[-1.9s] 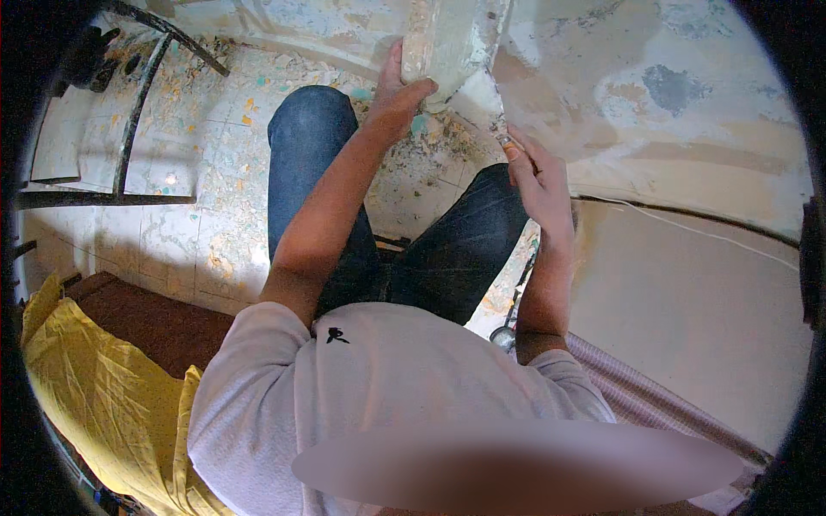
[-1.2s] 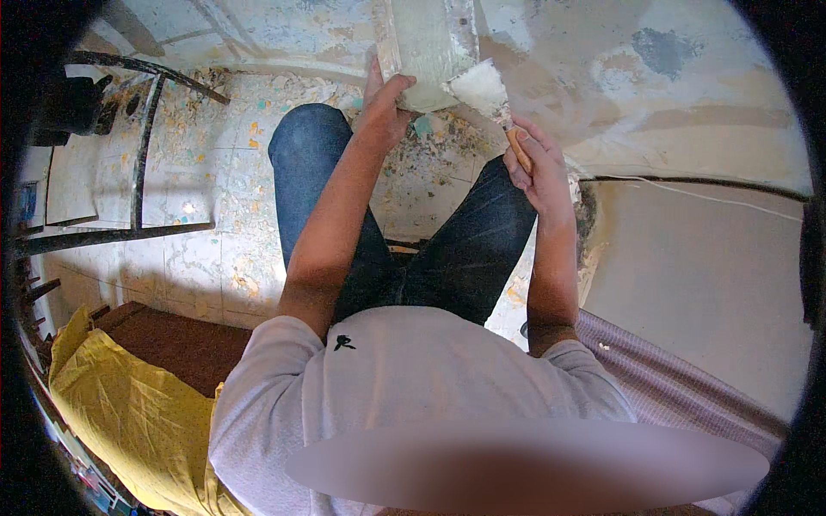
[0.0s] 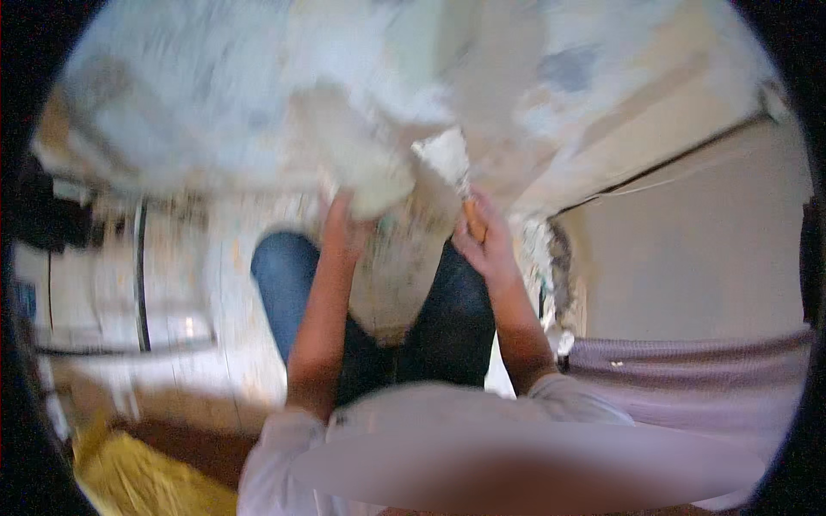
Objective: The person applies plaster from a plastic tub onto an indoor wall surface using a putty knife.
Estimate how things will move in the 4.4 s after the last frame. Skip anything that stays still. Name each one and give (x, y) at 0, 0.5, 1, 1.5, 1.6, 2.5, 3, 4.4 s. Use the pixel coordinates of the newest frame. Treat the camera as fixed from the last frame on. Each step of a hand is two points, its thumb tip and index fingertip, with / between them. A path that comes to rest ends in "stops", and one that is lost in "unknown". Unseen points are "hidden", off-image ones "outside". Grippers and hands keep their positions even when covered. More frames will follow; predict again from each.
clear plastic plaster tub: (355, 152) (342, 158) (346, 160) (348, 160) (347, 160) (351, 156) (327, 124) (340, 119)
putty knife with wooden handle: (461, 184) outside outside outside outside outside (433, 160) (441, 185)
left hand: (369, 201)/(361, 181) (334, 196)/(338, 183) (337, 199)/(340, 184) (341, 203)/(331, 182) (340, 202)/(330, 183) (344, 201)/(332, 179) (327, 190)/(316, 154) (332, 160)/(314, 123)
right hand: (468, 212)/(467, 191) outside outside outside outside outside (458, 178)/(441, 159) (451, 209)/(449, 194)

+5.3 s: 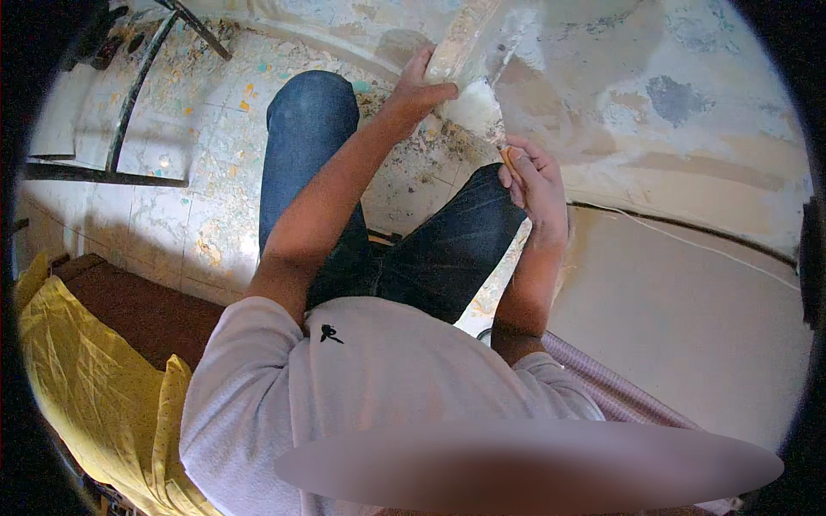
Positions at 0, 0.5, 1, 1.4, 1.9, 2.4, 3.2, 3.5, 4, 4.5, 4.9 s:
clear plastic plaster tub: (478, 45) (425, 40) (426, 36) (429, 39) (429, 37) (428, 40) (433, 7) outside (436, 13) (452, 21) (442, 25)
putty knife with wooden handle: (497, 138) (569, 106) hidden hidden hidden hidden (481, 75) (449, 113) (498, 118) (502, 120) (468, 126)
left hand: (457, 92)/(443, 47) (395, 84)/(378, 51) (398, 70)/(374, 48) (399, 72)/(378, 49) (399, 72)/(394, 45) (401, 75)/(379, 50) (380, 63)/(388, 25) (373, 42)/(381, 10) (381, 56)/(398, 17) (400, 63)/(401, 16) (417, 69)/(409, 32)
right hand: (512, 151)/(503, 142) (587, 129)/(577, 110) unknown

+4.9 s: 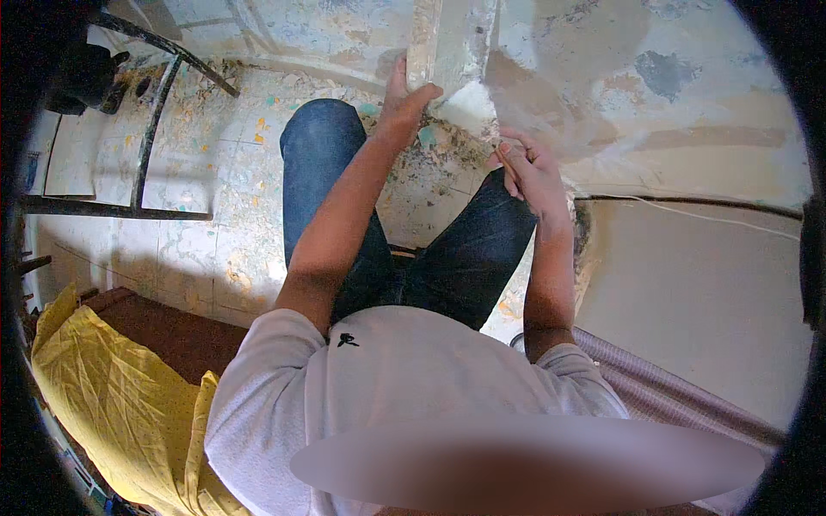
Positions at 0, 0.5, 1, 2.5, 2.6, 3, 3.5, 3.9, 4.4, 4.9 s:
clear plastic plaster tub: (452, 45) (425, 39) (431, 43) (431, 35) (427, 33) (427, 28) (439, 35) (449, 41) (446, 40) (395, 54)
putty knife with wooden handle: (490, 137) (585, 71) hidden hidden hidden (464, 100) (523, 127) (525, 130) (483, 139) (553, 75)
left hand: (437, 89)/(422, 56) (413, 82)/(383, 58) (410, 85)/(385, 60) (409, 80)/(385, 55) (407, 80)/(384, 56) (392, 76)/(389, 46) (396, 74)/(397, 37) (408, 84)/(400, 38) (433, 92)/(415, 58) (383, 104)/(362, 74)
right hand: (506, 143)/(498, 134) (601, 97)/(589, 76) unknown

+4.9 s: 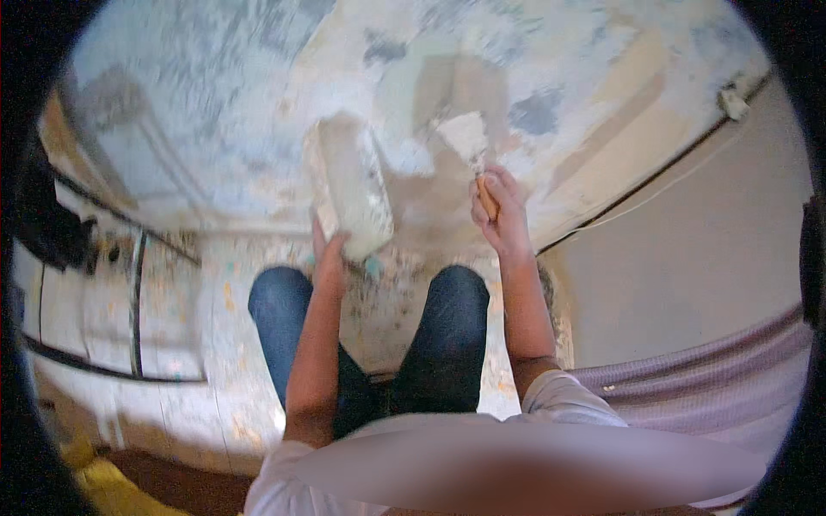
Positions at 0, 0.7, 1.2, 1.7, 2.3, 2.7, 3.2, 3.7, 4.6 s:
clear plastic plaster tub: (348, 187) (360, 187) (362, 187) (360, 188) (357, 181) (335, 163) (357, 184) (374, 182) (347, 192)
putty knife with wooden handle: (476, 165) outside outside outside (503, 124) (408, 247) (442, 239) (442, 241) (542, 114)
left hand: (350, 233)/(324, 210) (352, 230)/(325, 207) (355, 232)/(331, 208) (354, 234)/(333, 213) (342, 234)/(326, 206) (326, 221)/(315, 190) (335, 231)/(328, 191) (357, 238)/(336, 195) (340, 247)/(312, 221)
right hand: (495, 176)/(487, 168) (574, 4)/outside (579, 15)/(583, 5) (588, 4)/outside (498, 139)/(496, 127) (428, 264)/(414, 248) (454, 249)/(445, 239) (453, 250)/(450, 225) (539, 130)/(544, 114)

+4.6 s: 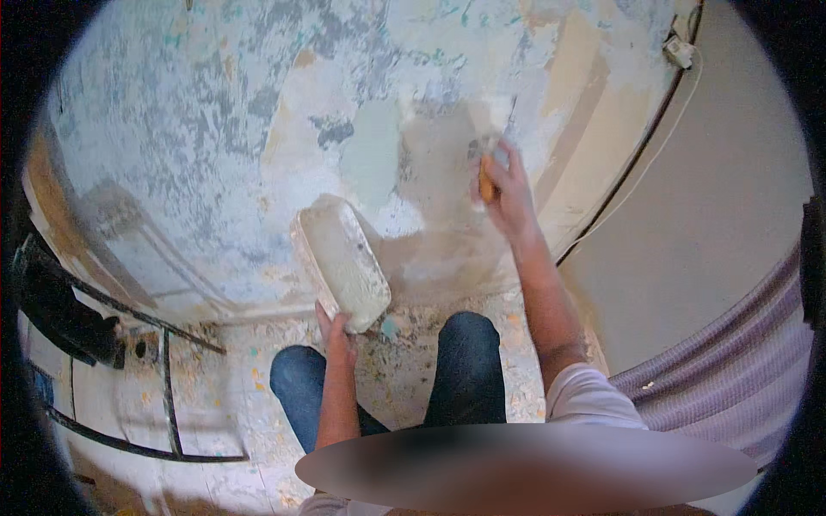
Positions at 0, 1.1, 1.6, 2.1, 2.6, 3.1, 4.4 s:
clear plastic plaster tub: (341, 266) (343, 261) (345, 259) (342, 259) (317, 263) (337, 262) (336, 271)
putty knife with wooden handle: (488, 146) (492, 4) outside (403, 226) (413, 318) (439, 279) (441, 198)
left hand: (344, 316)/(318, 297) (345, 311)/(322, 290) (345, 308)/(321, 288) (338, 311)/(324, 284) (316, 305)/(304, 278) (331, 312)/(308, 272) (336, 317)/(314, 294)
right hand: (488, 163)/(492, 144) (499, 20)/outside (490, 13)/outside (423, 233)/(411, 220) (430, 326)/(419, 314) (448, 285)/(441, 280) (466, 205)/(451, 203)

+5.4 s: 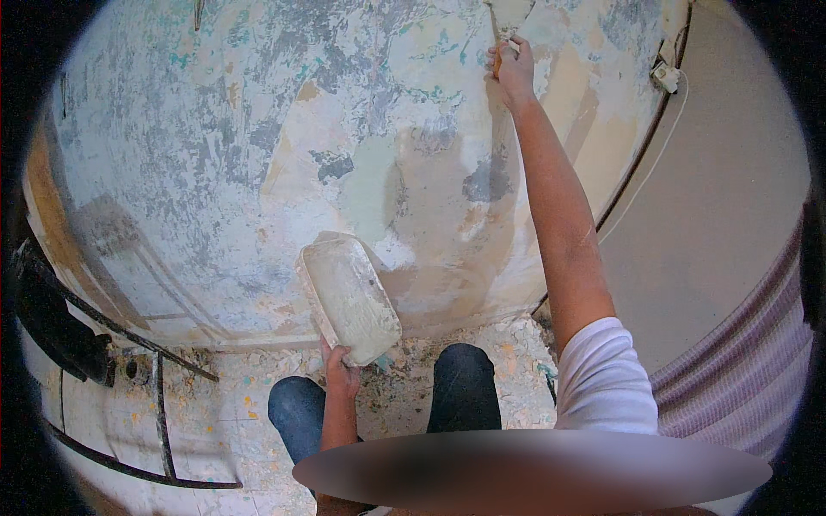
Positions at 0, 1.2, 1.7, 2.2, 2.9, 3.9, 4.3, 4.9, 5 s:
clear plastic plaster tub: (348, 299) (349, 300) (351, 299) (351, 302) (350, 298) (306, 289) (333, 285) (312, 290) (307, 292)
putty knife with wooden handle: (502, 35) (497, 36) (490, 45) (483, 35) (479, 38) (401, 373) (410, 349) (432, 358) (432, 356)
left hand: (346, 350)/(329, 324) (344, 348)/(331, 322) (344, 348)/(329, 320) (346, 349)/(332, 322) (344, 348)/(331, 320) (315, 347)/(301, 317) (324, 350)/(322, 317) (306, 342)/(308, 316) (304, 342)/(307, 316)
right hand: (500, 45)/(505, 38) (503, 54)/(504, 40) (498, 63)/(499, 51) (488, 51)/(491, 41) (483, 55)/(487, 46) (415, 375)/(410, 370) (423, 352)/(416, 358) (438, 364)/(435, 361) (441, 363)/(438, 358)

